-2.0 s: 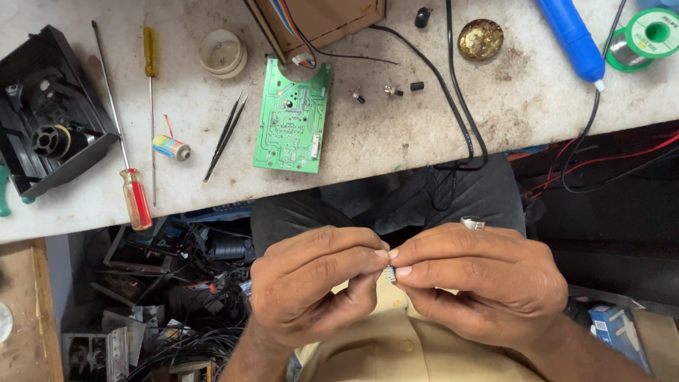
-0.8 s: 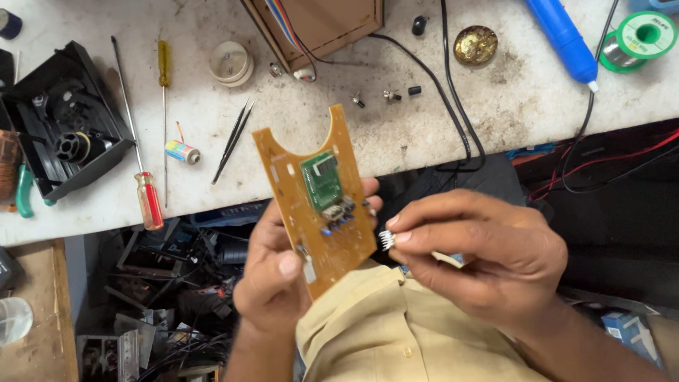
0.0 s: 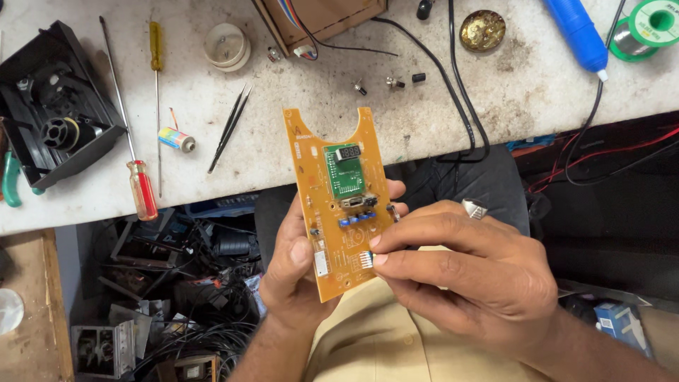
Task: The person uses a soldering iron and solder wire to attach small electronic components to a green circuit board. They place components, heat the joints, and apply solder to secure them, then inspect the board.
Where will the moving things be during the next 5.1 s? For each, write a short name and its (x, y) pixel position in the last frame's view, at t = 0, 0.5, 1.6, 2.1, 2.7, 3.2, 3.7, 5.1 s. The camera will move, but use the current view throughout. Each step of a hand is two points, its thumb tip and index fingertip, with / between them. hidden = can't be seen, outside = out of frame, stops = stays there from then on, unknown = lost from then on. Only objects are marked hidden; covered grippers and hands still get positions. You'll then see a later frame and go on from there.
green and tan circuit board: (342, 210) (342, 204) (353, 200) (354, 197) (358, 194) (363, 194) (343, 207) (275, 180)
blue multi-pin potentiometer: (368, 259) (372, 253) (376, 251) (374, 247) (376, 243) (378, 244) (393, 255) (326, 208)
left hand: (298, 244)/(354, 173) (309, 241)/(353, 174) (326, 237)/(358, 174) (333, 233)/(360, 176) (341, 232)/(359, 182) (358, 246)/(362, 182) (343, 276)/(368, 176) (281, 223)/(280, 154)
right hand: (379, 276)/(386, 259) (381, 267)/(400, 243) (384, 278)/(387, 251) (384, 273)/(384, 246) (383, 270)/(387, 245) (392, 256)/(388, 242) (411, 263)/(416, 223) (434, 38)/(438, 13)

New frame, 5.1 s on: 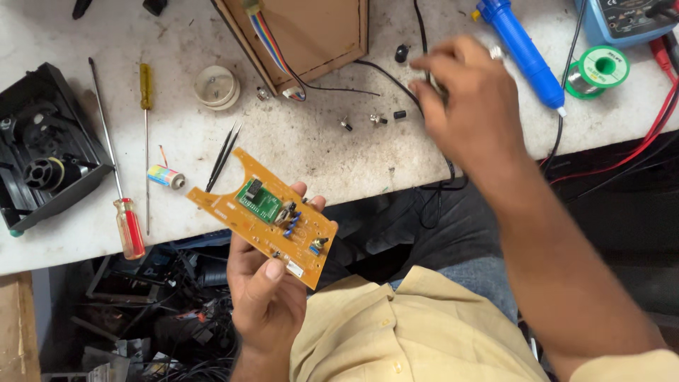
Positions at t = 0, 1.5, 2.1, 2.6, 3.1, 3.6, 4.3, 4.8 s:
green and tan circuit board: (271, 223) (303, 257) (323, 236) (299, 223) (271, 217) (275, 222) (276, 229) (236, 232)
blue multi-pin potentiometer: (318, 245) (347, 266) (355, 257) (340, 245) (313, 248) (315, 255) (316, 263) (282, 261)
large black knob: (401, 53) (375, 254) (370, 254) (356, 240) (325, 242) (327, 250) (329, 259) (291, 256)
left hand: (276, 263)/(272, 194) (353, 319)/(299, 242) (358, 303)/(321, 232) (325, 276)/(283, 198) (271, 259)/(266, 188) (275, 269)/(271, 190) (281, 284)/(272, 201) (241, 285)/(233, 206)
right hand: (412, 85)/(414, 65) (386, 272)/(369, 241) (381, 267)/(369, 238) (422, 185)/(420, 146) (380, 123)/(378, 106) (371, 144)/(368, 119) (350, 144)/(352, 120) (351, 128)/(350, 111)

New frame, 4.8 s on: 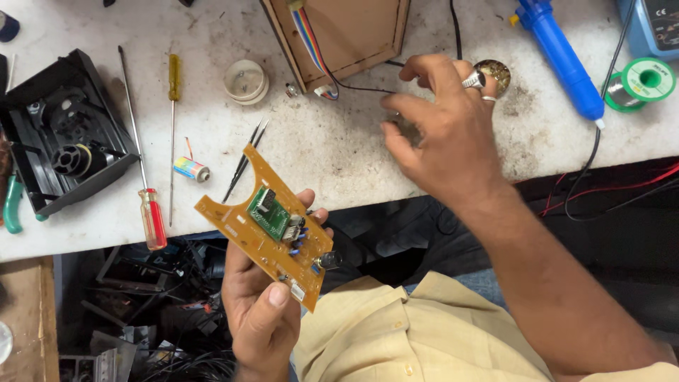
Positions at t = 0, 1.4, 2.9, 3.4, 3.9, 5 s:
green and tan circuit board: (274, 231) (310, 251) (311, 241) (309, 242) (319, 239) (368, 178)
blue multi-pin potentiometer: (318, 264) (342, 298) hidden hidden hidden (405, 219)
large black knob: (331, 260) (358, 294) hidden hidden hidden (420, 215)
small silver push switch: (292, 90) (342, 275) (349, 268) (348, 265) (354, 263) (398, 200)
left hand: (281, 287)/(269, 205) (291, 304)/(311, 220) (323, 294)/(308, 211) (328, 300)/(304, 213) (336, 298)/(316, 216) (368, 217)/(368, 167)
right hand: (389, 131)/(391, 114) (362, 282)/(354, 263) (363, 276)/(353, 261) (359, 273)/(346, 256) (361, 271)/(358, 258) (475, 141)/(476, 123)

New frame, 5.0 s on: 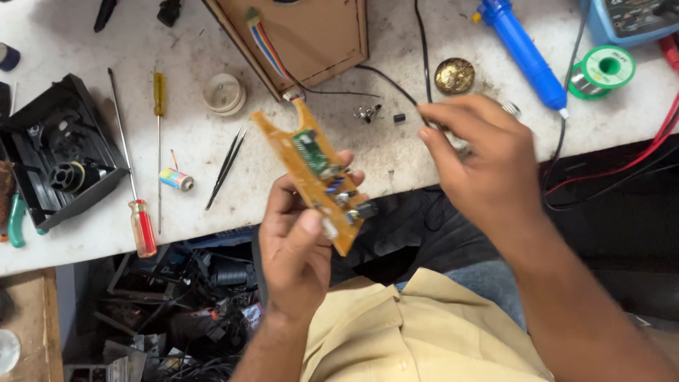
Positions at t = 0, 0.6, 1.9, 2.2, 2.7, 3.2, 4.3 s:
green and tan circuit board: (316, 178) (308, 205) (330, 235) (341, 230) (342, 224) (341, 209) (321, 125)
blue multi-pin potentiometer: (353, 214) (343, 243) (359, 261) (364, 258) hidden hidden hidden
large black knob: (367, 210) (354, 239) (376, 257) (377, 253) (372, 248) hidden hidden
small black cylindrical cap: (399, 118) (367, 213) (393, 229) (384, 235) (378, 236) (366, 225) hidden
small silver push switch: (345, 197) (339, 224) (354, 252) (361, 247) hidden hidden hidden
left hand: (314, 214)/(320, 167) (302, 255)/(303, 176) (363, 307)/(313, 220) (370, 304)/(321, 226) (373, 301)/(329, 227) (362, 271)/(328, 199) (310, 162)/(301, 138)
right hand: (423, 138)/(423, 121) (385, 222)/(374, 200) (402, 231)/(395, 218) (397, 237)/(389, 220) (390, 245)/(384, 224) (386, 223)/(380, 196) (351, 152)/(343, 114)

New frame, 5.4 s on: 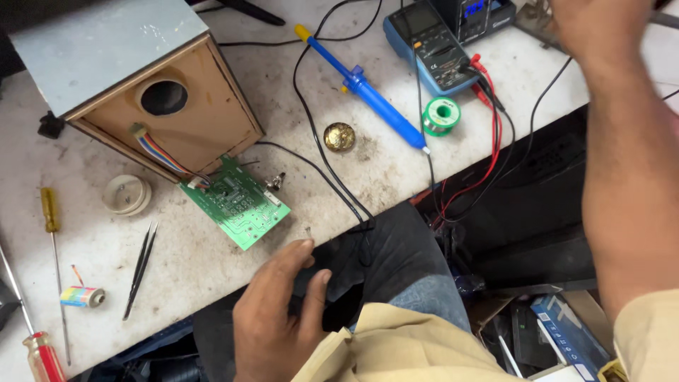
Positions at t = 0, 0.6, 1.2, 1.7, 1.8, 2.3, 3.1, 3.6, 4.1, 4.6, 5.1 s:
green and tan circuit board: (237, 205) (237, 205) (237, 205) (237, 205) (237, 205) (237, 205) (261, 229) (255, 216) stops
green and black soldering iron: hidden (430, 184) (164, 321) (276, 321) (267, 336) (200, 344) (157, 258) (122, 330) (195, 300) (208, 292) (220, 278)
green solder wire spool: (440, 117) (440, 117) (437, 114) (393, 271) (371, 282) (367, 261) (338, 284) (356, 261) (327, 195) (322, 206) (316, 209)
left hand: (325, 274)/(305, 244) (405, 293)/(398, 253) (223, 312)/(204, 304) (321, 332)/(301, 321) (316, 333)/(301, 321) (259, 334)/(238, 327) (206, 252)/(185, 256) (145, 333)/(121, 306) (209, 295)/(183, 284) (214, 285)/(195, 275) (224, 271)/(210, 263)
right hand: outside (492, 245)/(505, 241) (424, 136)/(438, 110) (394, 297)/(377, 279) (369, 313)/(340, 293) (351, 291)/(326, 260) (292, 276)/(272, 267) (322, 290)/(307, 255) (281, 215)/(276, 190) (268, 215)/(272, 189) (261, 211)/(268, 188)

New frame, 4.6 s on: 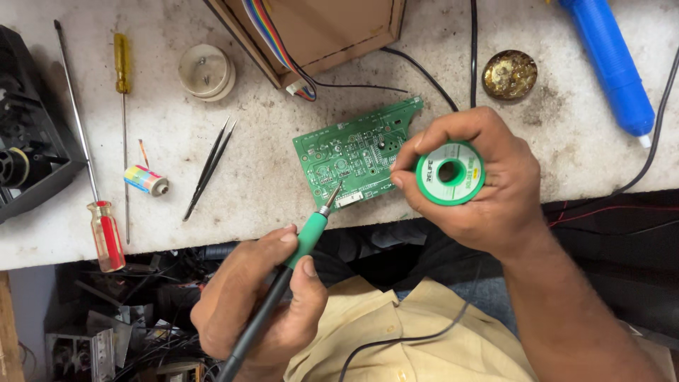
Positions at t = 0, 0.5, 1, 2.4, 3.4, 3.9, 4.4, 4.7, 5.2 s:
green and black soldering iron: (292, 263) (312, 249) (311, 246) (293, 254) (297, 251) (297, 256) (305, 255) (302, 254) (298, 257)
green solder wire spool: (451, 173) (439, 162) (436, 159) (434, 165) (442, 159) (426, 166) stops
left hand: (301, 254)/(281, 235) (317, 239)/(303, 224) (318, 238)/(301, 221) (309, 243)/(294, 225) (310, 238)/(293, 223) (307, 239)/(290, 226) (317, 239)/(302, 226) (314, 239)/(298, 223) (304, 241)/(289, 228)
right hand: (397, 177)/(425, 144) (386, 167)/(415, 139) (384, 166)/(412, 139) (380, 168)/(403, 143) (385, 163)/(415, 137) (371, 169)/(398, 142) (370, 167)/(397, 141) (371, 170)/(397, 142) (368, 164)/(395, 136)

